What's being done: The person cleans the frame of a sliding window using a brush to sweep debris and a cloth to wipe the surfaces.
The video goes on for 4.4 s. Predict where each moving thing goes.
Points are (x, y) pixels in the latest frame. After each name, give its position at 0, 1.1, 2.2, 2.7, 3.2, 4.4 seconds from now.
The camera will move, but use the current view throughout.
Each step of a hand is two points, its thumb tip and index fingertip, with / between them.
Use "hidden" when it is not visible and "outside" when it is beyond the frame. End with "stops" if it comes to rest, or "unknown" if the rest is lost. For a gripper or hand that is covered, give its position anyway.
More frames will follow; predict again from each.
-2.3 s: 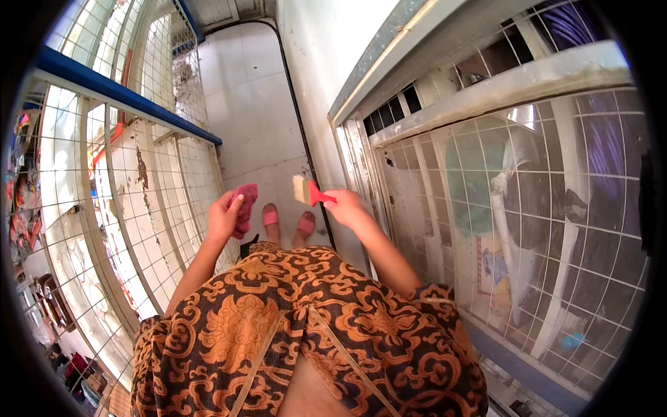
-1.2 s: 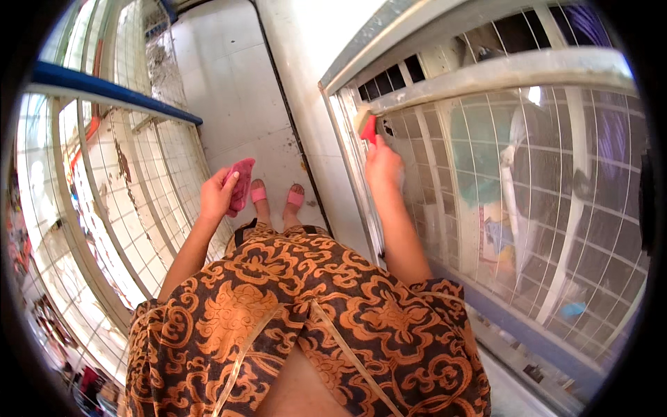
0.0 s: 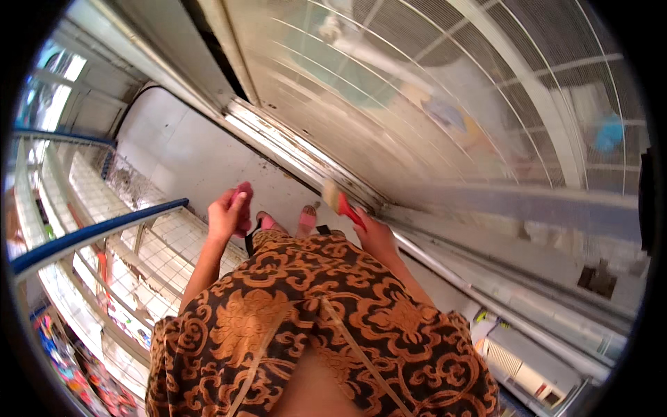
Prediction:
red-handled paintbrush: (343, 205) (392, 302) (264, 172) (399, 252) (411, 296) (382, 249)
pink cloth: (244, 207) (259, 186) hidden hidden hidden (319, 222)
metal-framed sliding glass window pane: (448, 104) (448, 104) (473, 161) (480, 184) (434, 196) (434, 196)
left hand: (243, 195)/(241, 193) (280, 180)/(263, 184) (251, 180)/(241, 182) (261, 196)/(253, 197) (259, 191)/(249, 190) (328, 225)/(318, 225)
right hand: (355, 226)/(356, 207) (367, 292)/(377, 286) (270, 190)/(273, 165) (370, 246)/(393, 236) (403, 294)/(396, 286) (386, 254)/(384, 248)

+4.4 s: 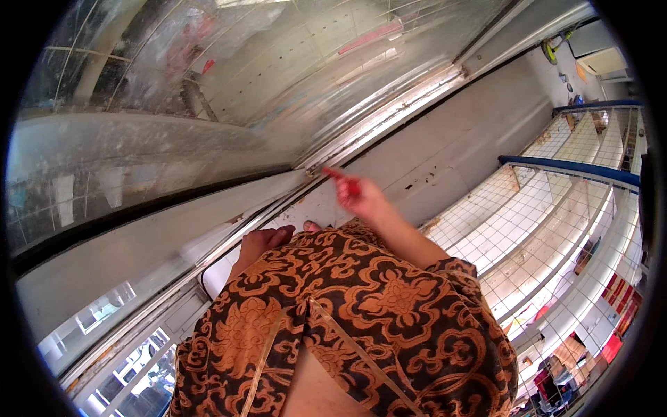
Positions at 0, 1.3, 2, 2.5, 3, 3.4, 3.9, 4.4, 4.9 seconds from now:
red-handled paintbrush: (340, 179) (395, 150) (358, 167) (352, 165) (350, 158) (411, 117) (438, 96) (451, 87) (473, 81)
pink cloth: (279, 238) (276, 241) (269, 245) (271, 247) (270, 248) (270, 246) stops
left hand: (282, 233)/(286, 237) (279, 234)/(280, 239) (272, 239)/(275, 241) (273, 242)/(277, 245) (273, 242)/(277, 243) (273, 242)/(273, 249) (274, 240)/(270, 248) (275, 239)/(270, 249) (271, 242)/(264, 251)
right hand: (349, 175)/(339, 177) (397, 169)/(403, 159) (368, 171)/(369, 167) (338, 172)/(346, 164) (336, 163)/(344, 157) (406, 113)/(407, 116) (437, 90)/(439, 96) (450, 85)/(451, 87) (460, 85)/(465, 81)

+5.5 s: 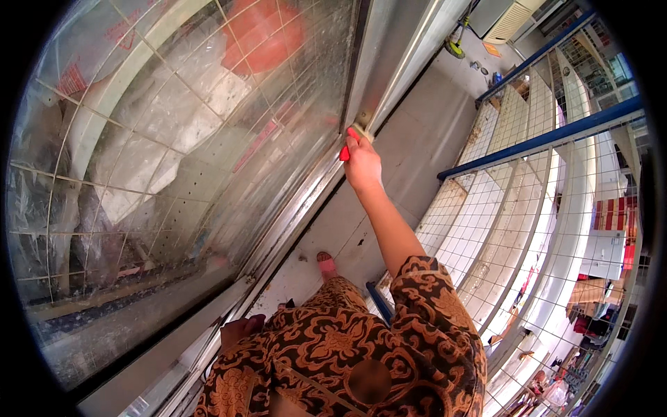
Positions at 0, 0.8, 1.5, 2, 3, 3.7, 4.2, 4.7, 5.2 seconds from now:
red-handled paintbrush: (353, 139) (357, 144) (365, 134) (368, 144) (362, 137) (356, 148) (396, 198) (402, 185) (412, 207)
pink cloth: (253, 323) (253, 326) (257, 324) (257, 320) (264, 317) (278, 301) (345, 210) (345, 186) (344, 182)
left hand: (254, 321)/(252, 329) (254, 321)/(250, 331) (261, 322)/(258, 329) (258, 317)/(257, 325) (264, 316)/(260, 321) (275, 299)/(269, 301) (335, 179)/(328, 165) (351, 160)/(344, 142) (347, 156)/(349, 138)
right hand: (347, 151)/(349, 143) (355, 151)/(358, 144) (360, 136)/(366, 136) (364, 140)/(367, 138) (358, 142)/(361, 138) (354, 160)/(357, 151) (391, 198)/(392, 196) (404, 191)/(404, 186) (410, 213)/(411, 208)

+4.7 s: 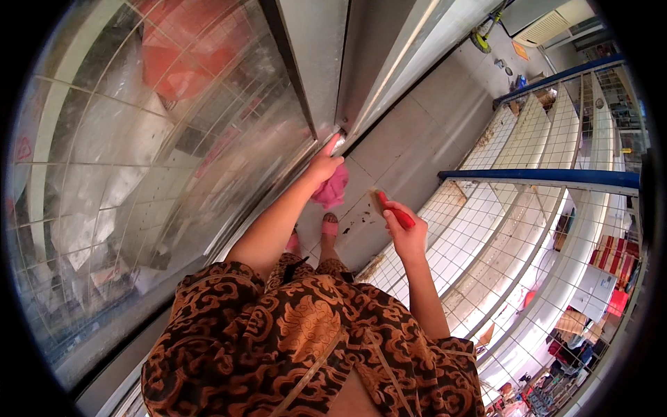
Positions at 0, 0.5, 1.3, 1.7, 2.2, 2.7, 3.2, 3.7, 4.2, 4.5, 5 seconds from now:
red-handled paintbrush: (388, 205) (394, 229) (388, 234) (352, 177) (341, 146) (349, 151) (356, 159) (357, 147) (352, 154) (347, 160) (356, 149)
pink cloth: (331, 187) (331, 184) (331, 183) (305, 242) (293, 240) (293, 245) (294, 235) (291, 238) (293, 240) (291, 243) (284, 248)
left hand: (342, 160)/(338, 137) (338, 157)/(343, 137) (340, 157)/(348, 143) (314, 216)/(317, 212) (298, 224)/(301, 220) (300, 224)/(304, 221) (298, 216)/(302, 197) (297, 217)/(301, 195) (298, 217)/(304, 199) (298, 219)/(305, 205) (294, 218)/(302, 207)
right hand: (388, 213)/(390, 206) (390, 236)/(393, 230) (386, 240)/(389, 233) (346, 197)/(349, 181) (333, 155)/(339, 142) (342, 159)/(350, 150) (355, 160)/(357, 156) (356, 153)/(359, 150) (354, 156)/(354, 154) (348, 163)/(351, 160) (353, 153)/(356, 153)

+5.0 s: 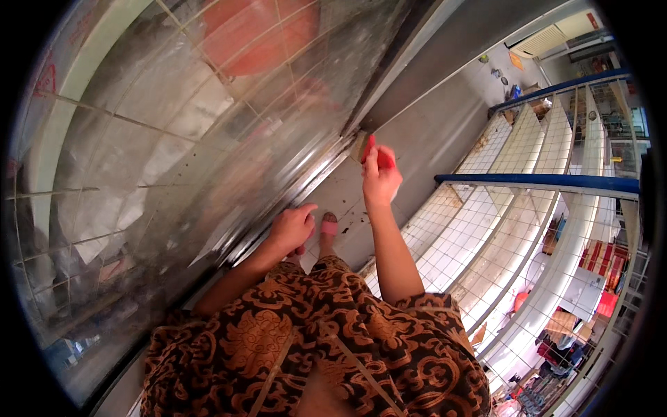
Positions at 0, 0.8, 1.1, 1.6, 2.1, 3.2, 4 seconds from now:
red-handled paintbrush: (371, 149) (353, 150) (358, 139) (365, 155) (373, 144) (327, 188) (329, 171)
pink cloth: (298, 247) (294, 257) (295, 254) (294, 253) (293, 257) (306, 254) (261, 224)
left hand: (308, 216)/(315, 205) (313, 224)/(312, 218) (311, 227)/(310, 223) (307, 227)/(305, 224) (312, 228)/(311, 210) (326, 220)/(321, 228) (315, 218)/(304, 207)
right hand: (369, 152)/(370, 153) (348, 157)/(350, 150) (348, 150)/(355, 143) (369, 146)/(370, 147) (376, 138)/(373, 143) (322, 228)/(325, 199) (320, 192)/(316, 195)

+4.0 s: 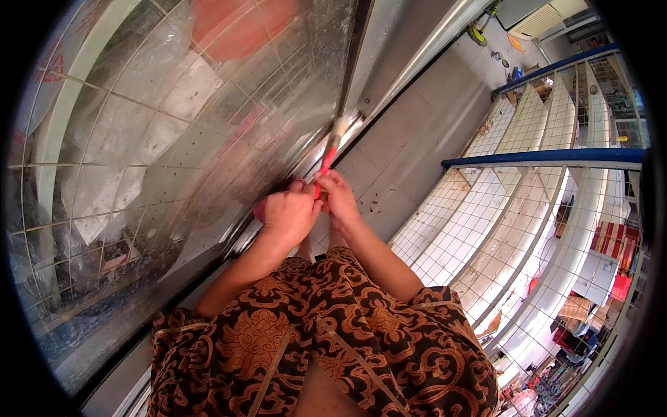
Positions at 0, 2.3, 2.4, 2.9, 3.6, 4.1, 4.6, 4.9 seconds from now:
red-handled paintbrush: (329, 155) (344, 137) (343, 138) (344, 135) (342, 160) (339, 154) (342, 143) (347, 162)
pink cloth: (264, 211) (283, 200) (283, 199) (283, 205) (277, 211) stops
left hand: (317, 201)/(306, 191) (291, 214)/(288, 208) (291, 212)/(288, 206) (290, 214)/(287, 208) (285, 220)/(281, 212) (286, 222)/(282, 216) (287, 226)/(284, 220) (284, 227)/(281, 221)
right hand: (322, 176)/(318, 179) (337, 132)/(332, 141) (336, 137)/(333, 143) (335, 136)/(333, 141) (330, 155)/(325, 161) (331, 155)/(329, 162) (338, 139)/(331, 146) (334, 161)/(332, 168)

